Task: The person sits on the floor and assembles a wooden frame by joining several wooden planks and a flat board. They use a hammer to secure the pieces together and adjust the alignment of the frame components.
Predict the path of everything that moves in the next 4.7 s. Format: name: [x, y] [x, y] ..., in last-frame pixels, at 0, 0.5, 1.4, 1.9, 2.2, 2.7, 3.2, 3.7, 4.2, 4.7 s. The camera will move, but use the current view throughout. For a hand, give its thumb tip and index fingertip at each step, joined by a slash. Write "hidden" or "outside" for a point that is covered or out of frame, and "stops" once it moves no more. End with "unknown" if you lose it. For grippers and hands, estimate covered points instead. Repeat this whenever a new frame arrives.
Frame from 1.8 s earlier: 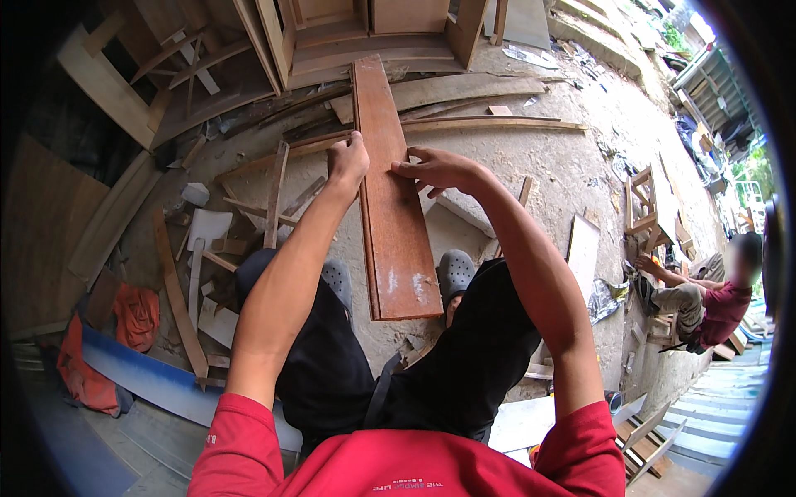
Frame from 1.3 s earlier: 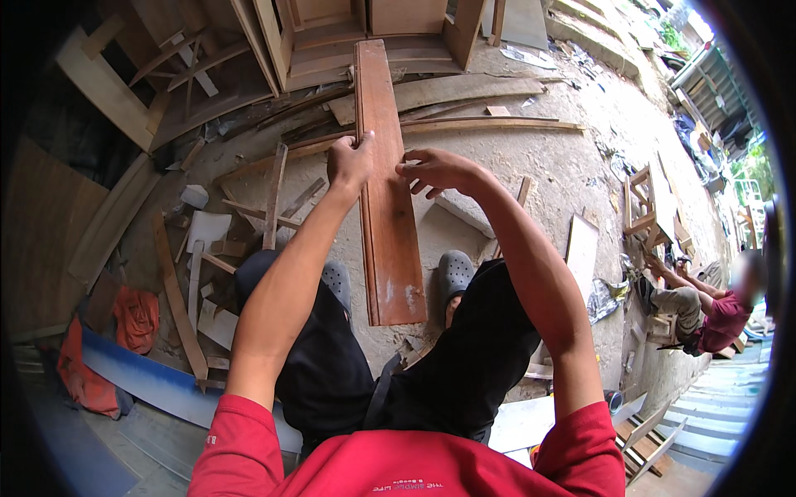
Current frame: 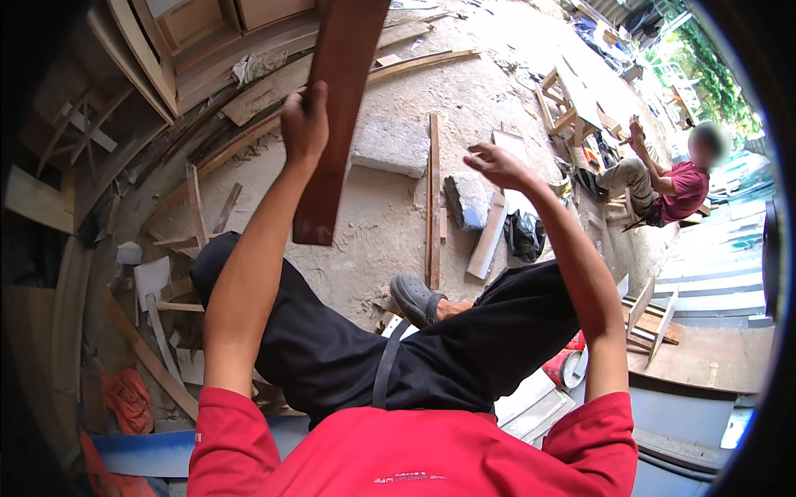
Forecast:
reddish-brown wooden plank: [338, 99] [324, 109] [254, 175] [245, 175] [251, 179] [259, 171] [269, 171] [326, 150] [474, 148] [579, 331]
dark narrow wooden strip: [434, 199] [434, 199] [425, 172] [428, 113] [407, 141] [410, 147] [422, 150] [502, 141] [597, 232] [582, 354]
left hand: [321, 83]/[313, 96] [297, 103]/[306, 118] [233, 143]/[243, 155] [231, 149]/[247, 164] [240, 152]/[251, 166] [250, 145]/[262, 161] [255, 138]/[267, 153] [318, 103]/[323, 124] [488, 111]/[482, 141] [589, 313]/[583, 329]
right hand: [462, 155]/[467, 152] [424, 255]/[440, 257] [415, 232]/[417, 245] [407, 171]/[411, 180] [398, 199]/[401, 208] [403, 194]/[406, 201] [422, 186]/[427, 192] [517, 196]/[528, 212] [563, 312]/[563, 320] [512, 398]/[496, 405]

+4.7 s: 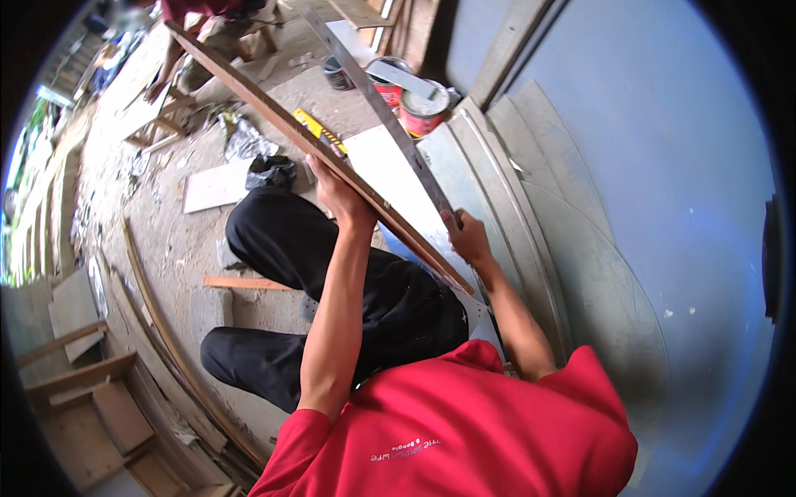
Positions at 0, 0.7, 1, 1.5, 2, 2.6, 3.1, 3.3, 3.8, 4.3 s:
reddish-brown wooden plank: [333, 162] [332, 182] [328, 175] [221, 229] [159, 407] [174, 365] [180, 397] [196, 426] [216, 452] [227, 450]
dark narrow wooden strip: [388, 118] [422, 195] [417, 195] [352, 198] [352, 198] hidden hidden hidden hidden hidden
left hand: [303, 160]/[336, 148] [323, 194]/[354, 198] [328, 192]/[358, 200] [242, 245]/[272, 219] [158, 412]/[162, 389] [186, 380]/[193, 370] [214, 426]/[224, 424] [250, 464]/[260, 464] outside outside
right hand: [438, 217]/[451, 226] [463, 264]/[473, 267] [462, 261]/[472, 262] [348, 284]/[331, 228] [199, 380]/[195, 361] [182, 359]/[185, 351] [179, 384]/[188, 383] [192, 414]/[202, 415] [216, 446]/[225, 445] [218, 443]/[226, 440]

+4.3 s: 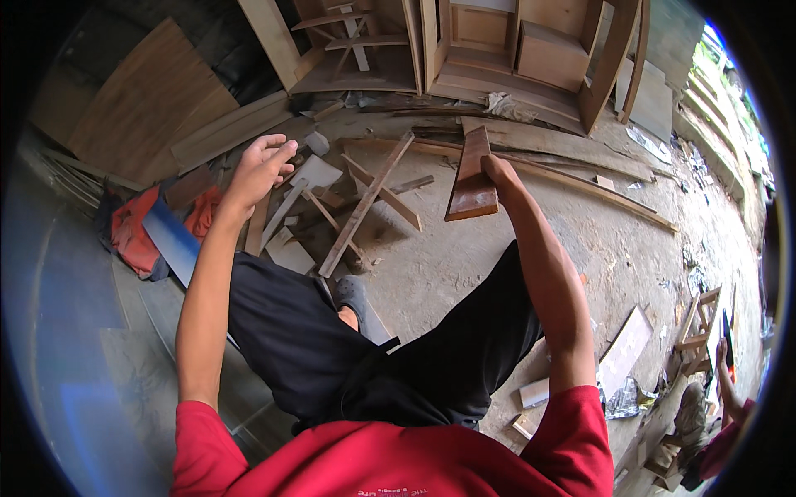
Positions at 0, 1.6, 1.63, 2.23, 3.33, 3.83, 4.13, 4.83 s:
reddish-brown wooden plank: [474, 171] [480, 228] [479, 229] [488, 250] [463, 262] [456, 256] stops
wooden frame of two boards and two sticks: [363, 209] [379, 204] [379, 205] [388, 207] [374, 194] [397, 190] [430, 179] [453, 193]
left hand: [294, 143]/[288, 141] [398, 238]/[390, 253] [397, 239]/[389, 255] [414, 245]/[407, 264] [391, 248]/[386, 262] [398, 256]/[391, 267] [417, 257]/[409, 259] [431, 275]/[422, 269]
right hand: [483, 163]/[477, 169] [494, 233]/[506, 239] [491, 236]/[503, 241] [503, 271]/[514, 285] [468, 311]/[475, 319] [483, 205]/[487, 209] [491, 170]/[510, 181] [525, 145]/[525, 163]

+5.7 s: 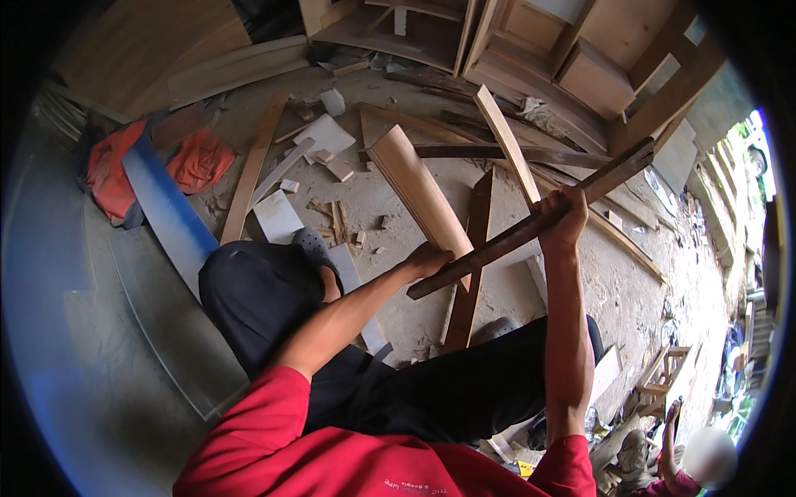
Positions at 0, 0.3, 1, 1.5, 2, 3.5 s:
wooden frame of two boards and two sticks: [466, 186] [461, 184] [423, 198] [422, 210] [413, 219] [410, 219]
left hand: [451, 258]/[449, 262] [430, 245]/[435, 249] [357, 152]/[350, 164] [360, 172]/[334, 166] [358, 173]/[328, 162] [351, 175]/[325, 164]
right hand: [566, 184]/[562, 193] [549, 177]/[548, 186] [433, 193]/[436, 189] [415, 193]/[426, 194] [410, 223]/[421, 215] [489, 226]/[503, 220]

